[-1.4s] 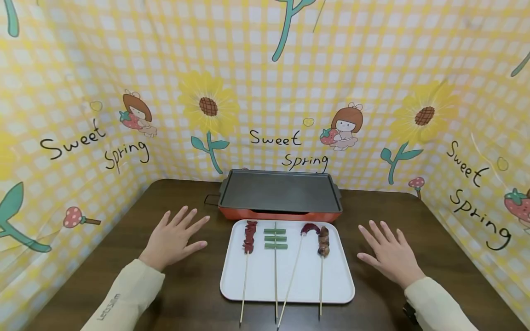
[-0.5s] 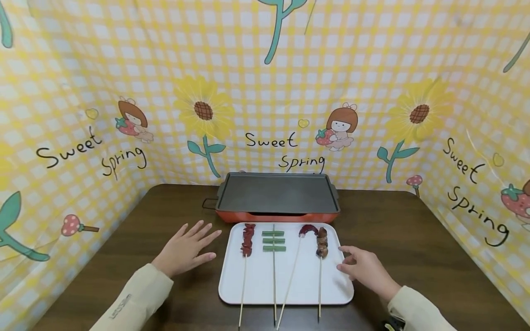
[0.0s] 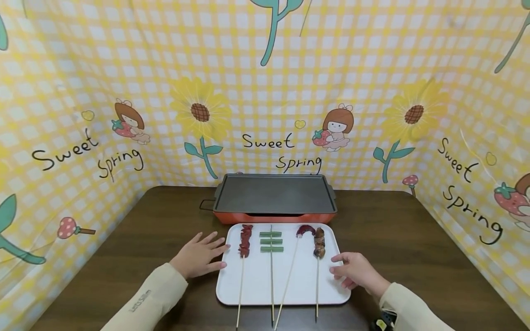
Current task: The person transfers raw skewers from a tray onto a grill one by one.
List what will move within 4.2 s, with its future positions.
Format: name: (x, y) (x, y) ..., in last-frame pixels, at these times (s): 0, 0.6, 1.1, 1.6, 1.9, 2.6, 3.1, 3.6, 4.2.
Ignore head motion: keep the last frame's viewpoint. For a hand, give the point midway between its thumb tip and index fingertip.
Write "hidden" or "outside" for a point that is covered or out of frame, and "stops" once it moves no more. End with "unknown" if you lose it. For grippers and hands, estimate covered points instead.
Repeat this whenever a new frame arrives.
brown meat skewer: (319, 263) (319, 263) (318, 262) (319, 263) (318, 262) (318, 257) (317, 246) (321, 220) (317, 213)
right hand: (320, 265) (311, 275) (307, 272) (308, 273) (307, 273) (308, 268) (309, 257) (310, 228) (306, 217)

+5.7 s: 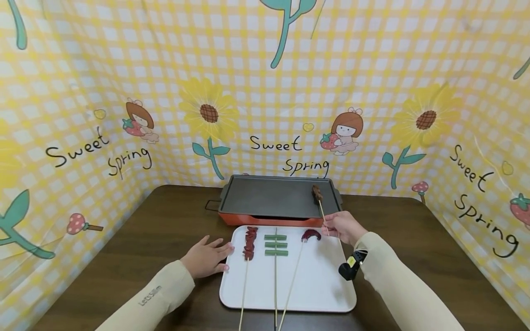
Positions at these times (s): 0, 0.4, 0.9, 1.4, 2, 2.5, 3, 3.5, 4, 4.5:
curved dark red tentacle skewer: (296, 273) (296, 273) (296, 273) (296, 273) (296, 273) (296, 272) (293, 271) (297, 271) (295, 263) (293, 246)
right hand: (314, 220) (309, 218) (310, 216) (310, 254) (284, 321) (275, 321) (275, 321) (277, 313) (281, 318) (276, 282)

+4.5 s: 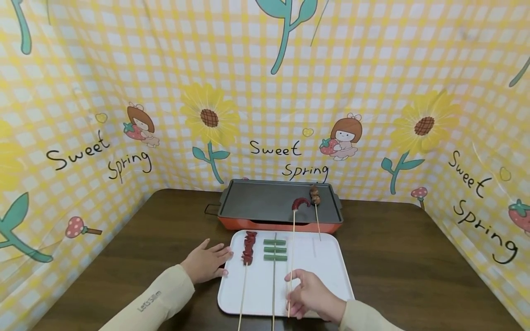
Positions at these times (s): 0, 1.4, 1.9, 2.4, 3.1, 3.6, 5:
curved dark red tentacle skewer: (292, 250) (289, 204) (288, 208) (288, 210) (290, 215) stops
right hand: (275, 287) (270, 231) (270, 233) (270, 237) (273, 239) (275, 237) unknown

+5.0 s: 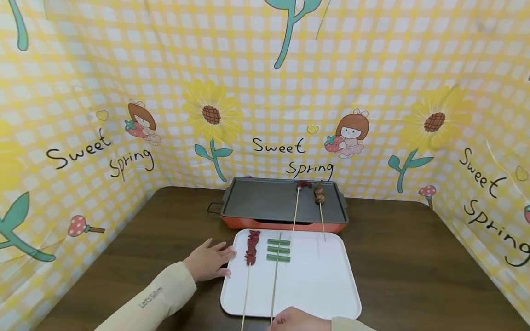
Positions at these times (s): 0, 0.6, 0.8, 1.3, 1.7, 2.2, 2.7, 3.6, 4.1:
green bean skewer: hidden (279, 274) (280, 270) (272, 268) (275, 257) (276, 237) (276, 220) (276, 207) (269, 205)

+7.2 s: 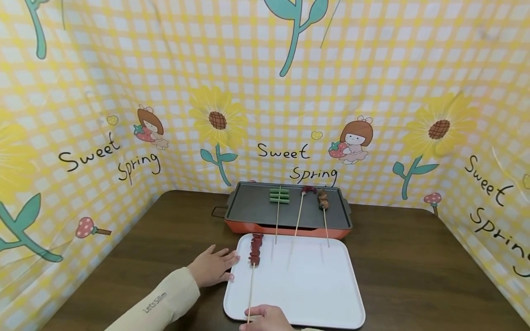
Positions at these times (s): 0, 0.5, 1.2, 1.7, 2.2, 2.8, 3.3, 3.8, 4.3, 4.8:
red meat skewer: (253, 275) (251, 268) (248, 257) (252, 237) (255, 220) (253, 211) (254, 208) (254, 212) stops

